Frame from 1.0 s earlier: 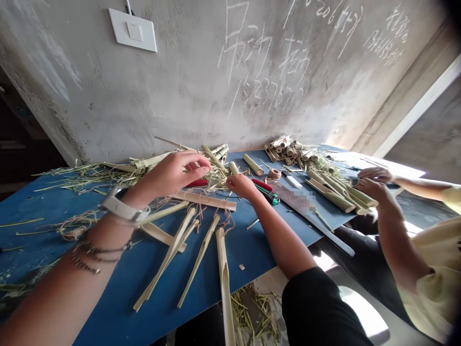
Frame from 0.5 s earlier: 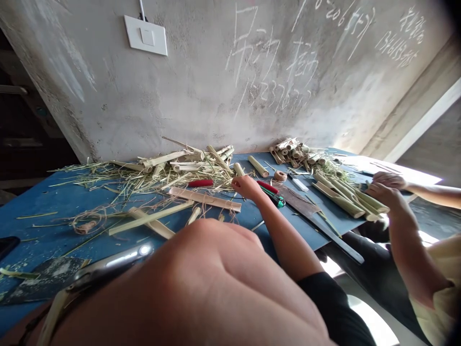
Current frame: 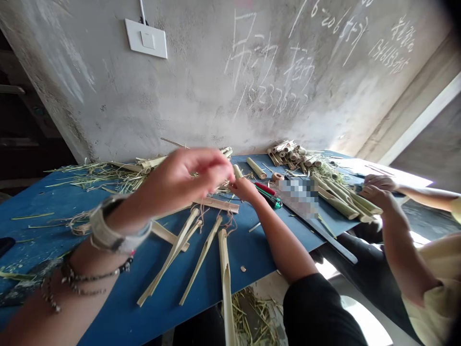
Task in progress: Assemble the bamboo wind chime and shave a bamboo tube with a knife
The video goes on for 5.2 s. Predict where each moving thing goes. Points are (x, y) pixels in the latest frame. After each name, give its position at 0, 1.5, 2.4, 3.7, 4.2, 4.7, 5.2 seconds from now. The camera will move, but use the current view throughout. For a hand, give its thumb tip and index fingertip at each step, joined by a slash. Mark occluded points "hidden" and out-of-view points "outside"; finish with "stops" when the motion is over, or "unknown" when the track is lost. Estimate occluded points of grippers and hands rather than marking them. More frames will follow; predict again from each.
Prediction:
red-handled knife: hidden (223, 181) (232, 176) (221, 189) (221, 190) (226, 183) (214, 193)
left hand: (229, 171)/(230, 187) (219, 170)/(217, 174) (203, 184)/(202, 191) (204, 179)/(205, 193) (199, 179)/(196, 180) (203, 184)/(205, 187) (204, 189)/(206, 189)
right hand: (231, 186)/(231, 189) (217, 184)/(216, 176) (228, 179)/(228, 177) (215, 190)/(222, 188) (216, 193)/(221, 191) (218, 185)/(222, 190) (207, 198)/(212, 198)

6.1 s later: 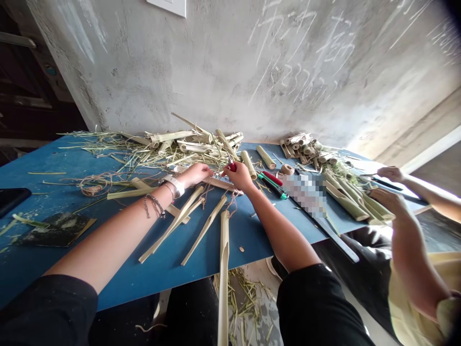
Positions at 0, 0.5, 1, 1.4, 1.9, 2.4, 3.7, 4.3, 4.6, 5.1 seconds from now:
red-handled knife: (233, 167) (229, 171) (232, 174) (231, 174) (226, 175) (225, 172) stops
left hand: (214, 172)/(211, 177) (211, 167)/(210, 173) (209, 163)/(208, 168) (211, 164)/(209, 168) (211, 165)/(210, 168) (214, 167)/(213, 171) (211, 171)/(210, 164) (213, 172)/(216, 168) (215, 159)/(214, 170) (212, 164)/(212, 165)
right hand: (226, 170)/(224, 171) (222, 176)/(222, 179) (231, 178)/(232, 179) (226, 177)/(229, 180) (222, 173)/(227, 179) (220, 171)/(227, 175) (220, 167)/(226, 175) (218, 171)/(225, 178) (217, 170)/(225, 176) (217, 168)/(225, 172)

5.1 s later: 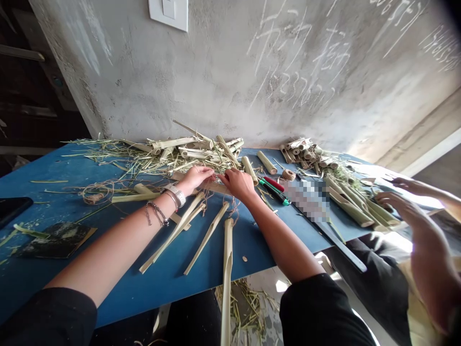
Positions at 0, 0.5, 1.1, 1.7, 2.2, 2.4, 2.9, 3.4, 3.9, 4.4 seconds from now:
red-handled knife: (223, 177) (223, 176) (224, 174) (225, 172) (230, 173) (234, 172) (237, 174) (240, 173) (232, 180) (231, 180)
left hand: (214, 171)/(214, 172) (214, 171)/(213, 181) (225, 184)/(219, 192) (211, 167)/(216, 174) (205, 164)/(210, 170) (201, 167)/(201, 161) (220, 183)/(222, 181) (219, 180)/(219, 178) stops
right hand: (218, 175)/(226, 178) (219, 176)/(225, 174) (240, 160)/(246, 164) (211, 174)/(218, 175) (221, 176)/(221, 178) (224, 176)/(222, 174) (225, 171)/(224, 168) (230, 163)/(229, 162) (230, 179)/(226, 181) (231, 179)/(227, 181)

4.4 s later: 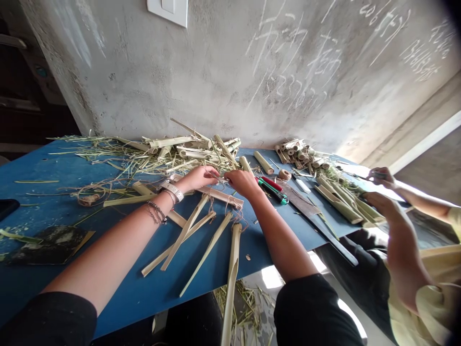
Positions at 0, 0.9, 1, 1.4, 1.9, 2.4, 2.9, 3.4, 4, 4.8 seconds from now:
red-handled knife: (230, 180) (246, 179) (248, 179) (255, 179) (254, 180) (254, 181) (252, 180) hidden hidden hidden
left hand: (221, 181)/(219, 177) (208, 158)/(218, 174) (210, 160)/(218, 174) (212, 171)/(213, 166) (215, 173)/(216, 168) (217, 171)/(219, 170) (218, 170)/(216, 179) (219, 172)/(215, 182) (222, 172)/(217, 183) (220, 173)/(217, 186)
right hand: (231, 178)/(226, 181) (232, 175)/(229, 177) (232, 175)/(228, 177) (233, 173)/(229, 177) (232, 173)/(228, 175) (230, 172)/(226, 172) (229, 172)/(227, 172) (226, 176)/(226, 176) (226, 177)/(227, 170) (228, 177)/(229, 174)

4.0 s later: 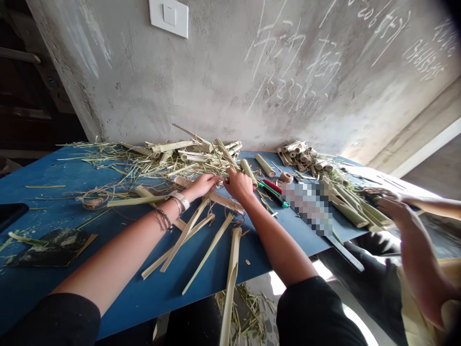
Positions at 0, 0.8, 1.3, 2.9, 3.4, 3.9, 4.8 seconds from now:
bamboo wind chime: (212, 207) (212, 207) (211, 205) (199, 202) (194, 199) (209, 206) (200, 198)
left hand: (221, 176)/(217, 186) (220, 176)/(218, 189) (219, 177)/(218, 185) (202, 166)/(200, 175) (197, 166)/(195, 175) (216, 174)/(210, 180) (194, 161)/(198, 169)

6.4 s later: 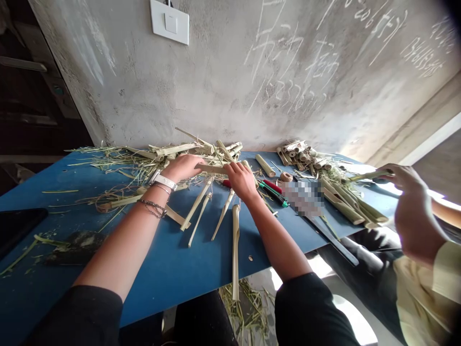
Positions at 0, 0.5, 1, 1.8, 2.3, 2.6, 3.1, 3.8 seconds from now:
bamboo wind chime: (210, 183) (209, 175) (202, 159) (192, 161) (189, 162) (234, 155) (253, 201) (237, 142)
left hand: (201, 168)/(206, 166) (199, 145)/(206, 147) (187, 123)/(190, 128) (161, 94)/(158, 104) (134, 56)/(139, 75) outside/(169, 11) (228, 97)/(205, 73) outside
right hand: (228, 172)/(224, 169) (237, 164)/(238, 157) (242, 161)/(250, 148) (192, 190)/(195, 199) (204, 239)/(202, 237) (255, 253)/(245, 245) (278, 283)/(299, 180) (220, 243)/(218, 221)

